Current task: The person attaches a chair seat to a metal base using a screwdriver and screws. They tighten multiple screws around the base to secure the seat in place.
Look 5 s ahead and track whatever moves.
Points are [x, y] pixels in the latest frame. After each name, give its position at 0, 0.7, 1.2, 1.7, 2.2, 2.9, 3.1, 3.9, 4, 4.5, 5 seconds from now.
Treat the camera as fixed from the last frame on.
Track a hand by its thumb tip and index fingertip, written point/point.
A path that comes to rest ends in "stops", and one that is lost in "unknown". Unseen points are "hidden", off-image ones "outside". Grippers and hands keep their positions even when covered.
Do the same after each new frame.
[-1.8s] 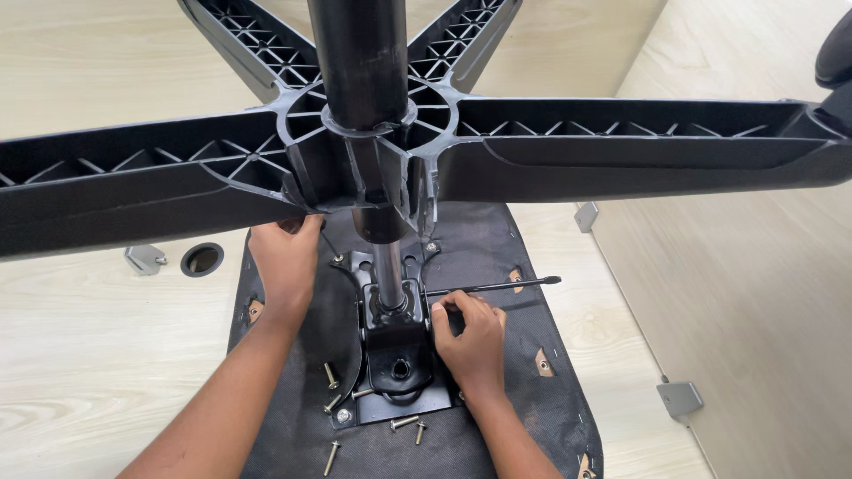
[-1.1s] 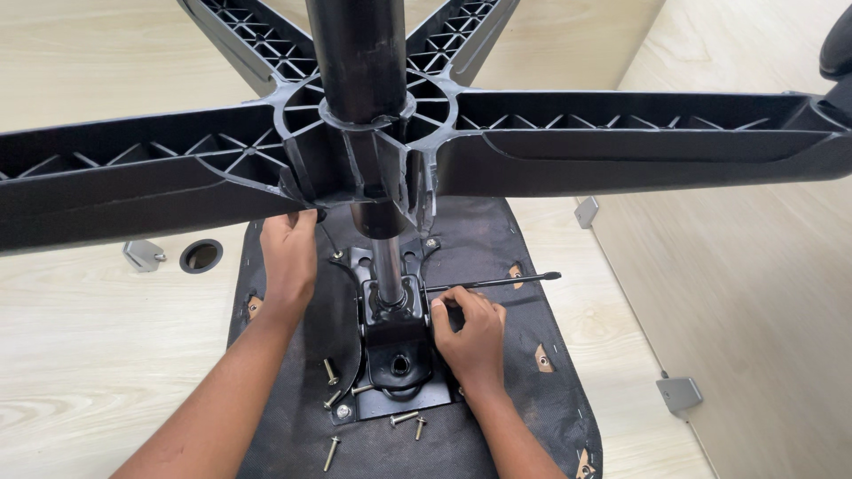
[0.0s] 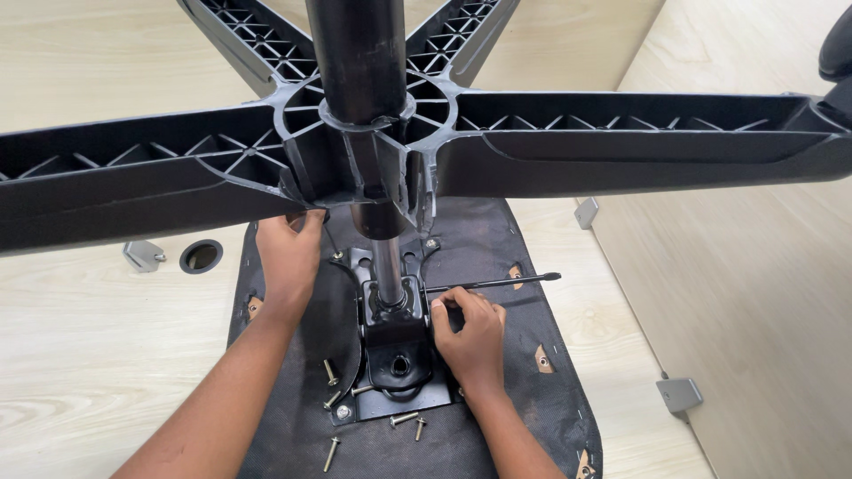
left hand: [319, 206]/[314, 203] [320, 206]/[315, 204] [324, 205]/[320, 206] [315, 204]/[310, 207] [318, 208]/[305, 213] [316, 205]/[311, 208] [314, 207]/[313, 209] [313, 202]/[317, 218] [316, 201]/[316, 203] [322, 198]/[320, 207] [335, 210]/[324, 204]

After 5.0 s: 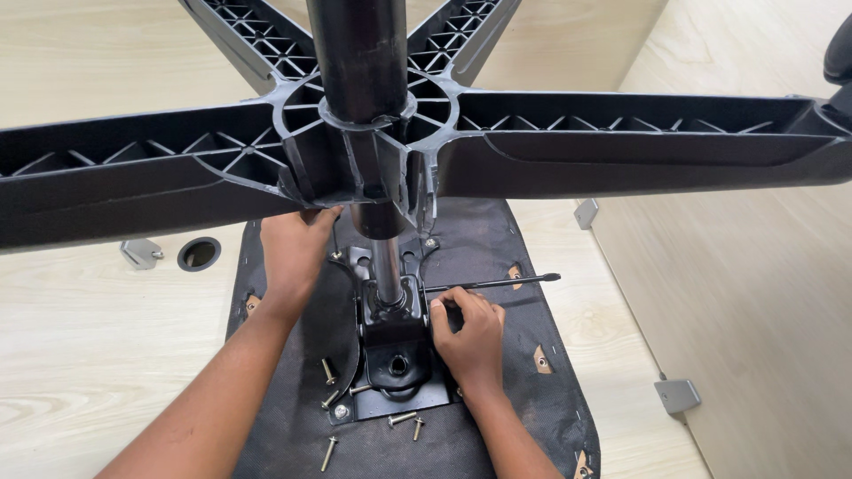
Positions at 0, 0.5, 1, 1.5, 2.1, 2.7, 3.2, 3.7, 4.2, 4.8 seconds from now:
black-handled screwdriver: [333, 222] [330, 222] [332, 220] [328, 220] [326, 221] [327, 219] [318, 223] [291, 275] [298, 321] [294, 324]
left hand: [336, 210]/[325, 203] [331, 201]/[322, 203] [333, 211]/[326, 205] [324, 201]/[321, 210] [325, 195]/[317, 198] [321, 203]/[317, 209] [315, 202]/[312, 207] [308, 253]/[300, 262] [317, 316]/[293, 311] [310, 324]/[289, 319]
right hand: [435, 302]/[441, 307] [436, 303]/[442, 308] [436, 303]/[440, 308] [438, 304]/[439, 308] [437, 305]/[440, 313] [436, 303]/[439, 311] [437, 303]/[440, 310] [435, 303]/[439, 310] [434, 304]/[437, 311] [390, 372]/[403, 368]

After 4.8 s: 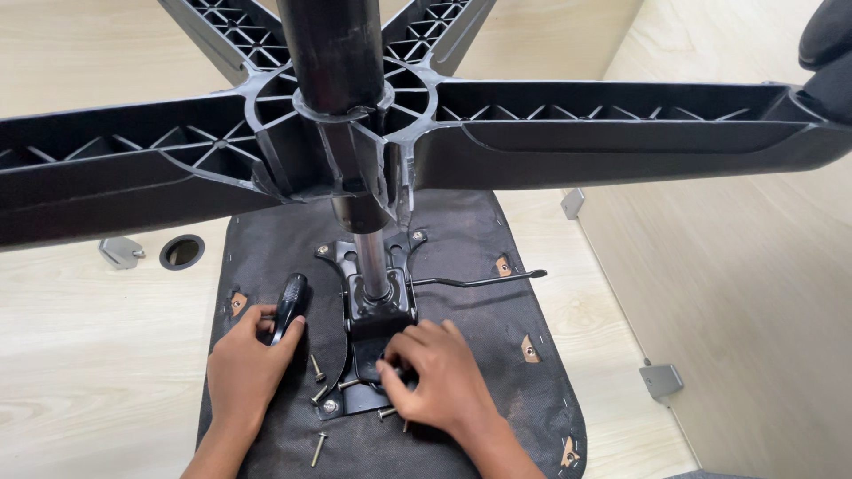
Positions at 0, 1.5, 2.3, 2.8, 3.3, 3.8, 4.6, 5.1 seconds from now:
black-handled screwdriver: [284, 323] [290, 333] [310, 352] stops
silver screw: [387, 412] [403, 411] [408, 392] [451, 362] [548, 451] [588, 458] stops
left hand: [299, 324]/[278, 319] [309, 331]/[279, 323] [395, 408]/[397, 388] [452, 371]/[445, 351] [545, 461]/[547, 443] [581, 470]/[586, 451] [573, 464]/[569, 453] [575, 462]/[575, 456]
right hand: [380, 369]/[393, 364] [390, 423]/[397, 408] [412, 389]/[421, 382] [472, 344]/[460, 349] [489, 311]/[488, 314] [491, 296]/[491, 301] stops

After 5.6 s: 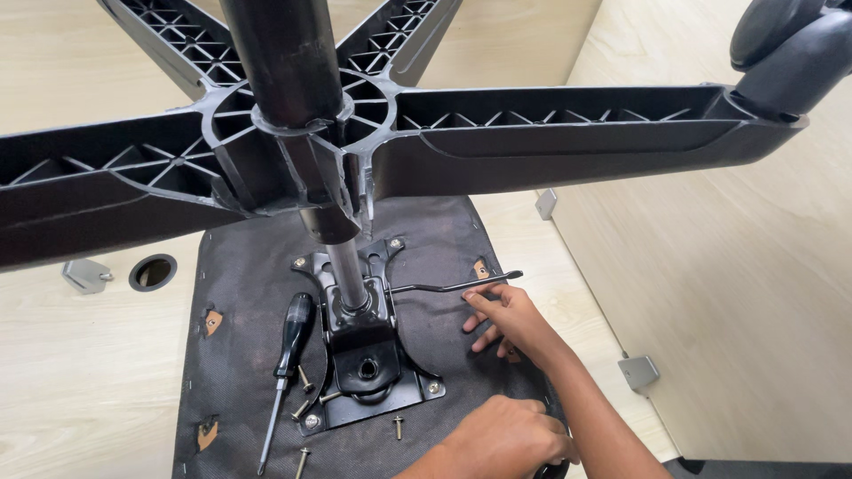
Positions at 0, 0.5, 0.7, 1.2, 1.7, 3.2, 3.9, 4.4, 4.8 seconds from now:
black-handled screwdriver: [286, 367] [286, 367] [286, 367] [286, 367] [286, 367] [278, 369] [496, 346] [588, 363] [608, 369]
left hand: [550, 459]/[562, 458] [563, 473]/[562, 448] [557, 478]/[577, 466] [554, 478]/[572, 462] [456, 431]/[438, 432] [300, 355]/[294, 335] [500, 405]/[501, 375] outside/[556, 436] [575, 478]/[578, 454]
right hand: [469, 295]/[471, 300] [470, 295]/[472, 299] [471, 295]/[471, 298] [470, 295]/[470, 299] [470, 297]/[472, 299] [451, 300]/[473, 332] [495, 275]/[503, 302] [578, 297]/[579, 320] [595, 306]/[597, 328]

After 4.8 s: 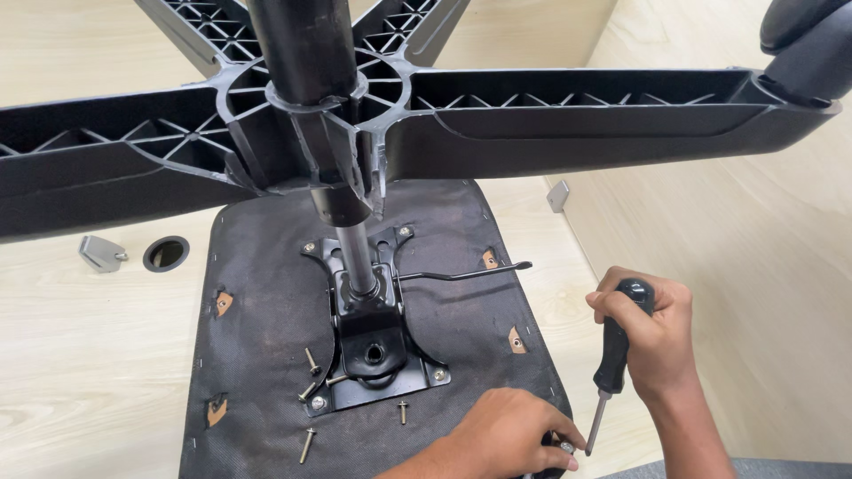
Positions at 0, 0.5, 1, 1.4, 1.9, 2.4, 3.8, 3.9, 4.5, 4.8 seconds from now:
black-handled screwdriver: [612, 362] [606, 359] [594, 361] [594, 368] [577, 364] [586, 378] [595, 366] [596, 360] [605, 382] [599, 404]
left hand: [575, 469]/[579, 445] [567, 461]/[576, 444] [568, 464]/[563, 439] [565, 460]/[562, 438] [569, 450]/[565, 445] [561, 451]/[567, 440] [565, 469]/[562, 445] [566, 468]/[562, 444] [568, 470]/[562, 441] [569, 468]/[574, 445]
right hand: [602, 298]/[603, 320] [591, 297]/[595, 319] [583, 299]/[584, 319] [583, 307]/[588, 327] [586, 288]/[552, 302] [569, 299]/[602, 305] [567, 316]/[595, 313] [581, 322]/[584, 315] [591, 339]/[613, 326] [630, 371]/[617, 343]

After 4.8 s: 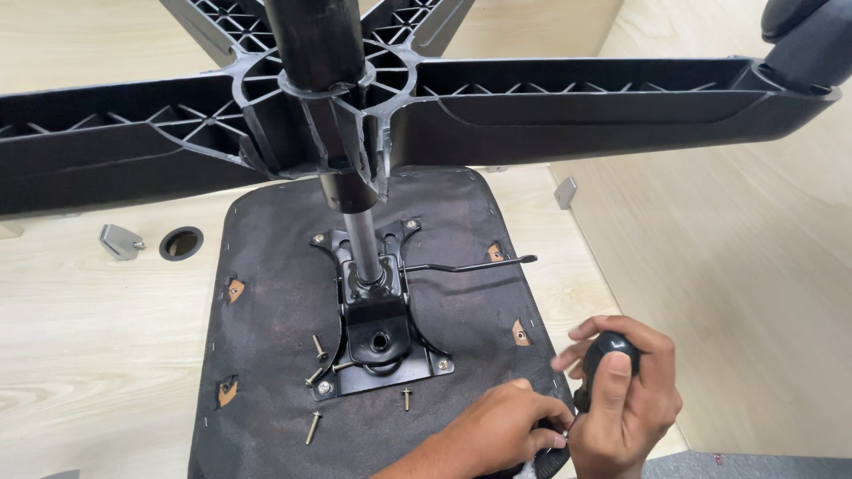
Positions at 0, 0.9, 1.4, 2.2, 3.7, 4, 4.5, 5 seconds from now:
black-handled screwdriver: [591, 382] [603, 417] [606, 419] [606, 384] [613, 417] [611, 420] [610, 431] [612, 442]
silver screw: [564, 434] [564, 439] [565, 439] hidden [564, 445] [571, 475] stops
left hand: [565, 451]/[571, 430] [569, 459]/[568, 430] [565, 458]/[569, 431] [565, 466]/[563, 439] [563, 461]/[569, 439] [555, 460]/[565, 414] [549, 466]/[567, 414] [550, 465]/[568, 413]
right hand: [620, 348]/[609, 323] [626, 389]/[653, 353] [626, 378]/[654, 345] [588, 352]/[641, 345] [659, 390]/[661, 364] [620, 378]/[659, 370] [646, 391]/[669, 374] [646, 385]/[644, 366]

